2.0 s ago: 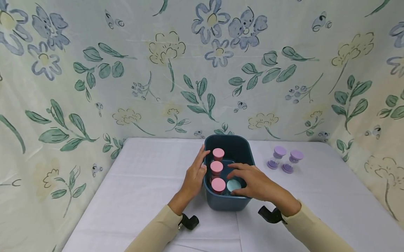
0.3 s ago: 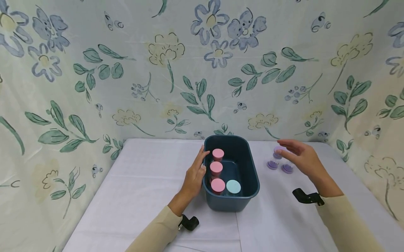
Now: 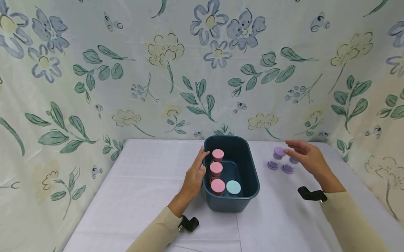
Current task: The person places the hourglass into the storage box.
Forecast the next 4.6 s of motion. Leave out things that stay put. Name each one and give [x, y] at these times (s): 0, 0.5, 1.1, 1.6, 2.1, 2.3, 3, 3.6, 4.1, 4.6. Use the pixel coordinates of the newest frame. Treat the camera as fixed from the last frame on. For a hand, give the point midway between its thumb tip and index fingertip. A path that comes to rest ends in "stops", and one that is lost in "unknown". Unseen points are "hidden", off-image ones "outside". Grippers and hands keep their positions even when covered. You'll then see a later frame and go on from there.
purple hourglass: [291, 162] [291, 162] [292, 162] [292, 162] [293, 162] [293, 162] [299, 158] [298, 153] [287, 150] [275, 149]
right hand: [290, 146] [298, 148] [298, 154] [298, 155] [298, 155] [299, 155] [304, 150] [303, 144] [292, 140] [279, 138]

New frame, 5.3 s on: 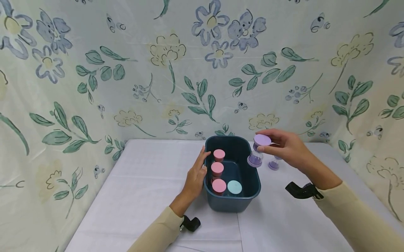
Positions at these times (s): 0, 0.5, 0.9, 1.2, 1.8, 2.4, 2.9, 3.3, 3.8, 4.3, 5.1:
purple hourglass: [259, 150] [248, 157] [243, 161] [240, 164] [237, 166] [235, 171] [233, 173] [234, 173] [234, 174] stops
right hand: [261, 142] [250, 149] [245, 154] [242, 157] [238, 162] [235, 168] [233, 170] [234, 171] [235, 172] [235, 173] [236, 176]

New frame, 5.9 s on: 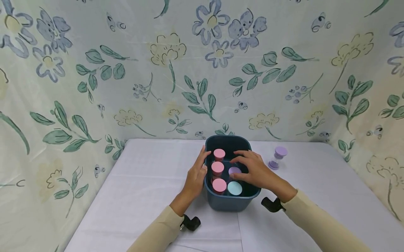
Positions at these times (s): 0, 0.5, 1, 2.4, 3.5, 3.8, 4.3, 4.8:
right hand: [234, 170] [239, 157] [253, 148] [281, 142] [284, 150] stops

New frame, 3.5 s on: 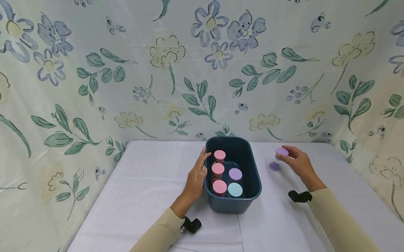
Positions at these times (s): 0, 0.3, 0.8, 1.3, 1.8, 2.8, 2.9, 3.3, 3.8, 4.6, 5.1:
purple hourglass: [278, 160] [278, 159] [278, 159] [278, 158] [276, 156] [271, 147] [270, 147] [267, 144] [262, 141] [251, 140] [243, 145]
right hand: [284, 150] [284, 151] [285, 151] [285, 150] [284, 147] [279, 138] [279, 137] [274, 135] [270, 133] [261, 133] [252, 139]

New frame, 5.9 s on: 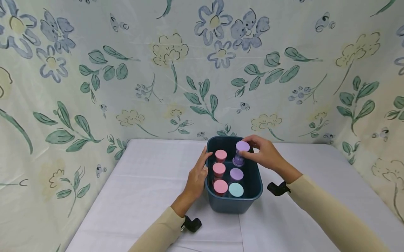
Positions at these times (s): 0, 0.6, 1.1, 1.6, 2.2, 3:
purple hourglass: [241, 154] [237, 157] [236, 157] [236, 158] [235, 160] [235, 161]
right hand: [244, 148] [240, 152] [238, 153] [238, 154] [238, 158] [238, 160]

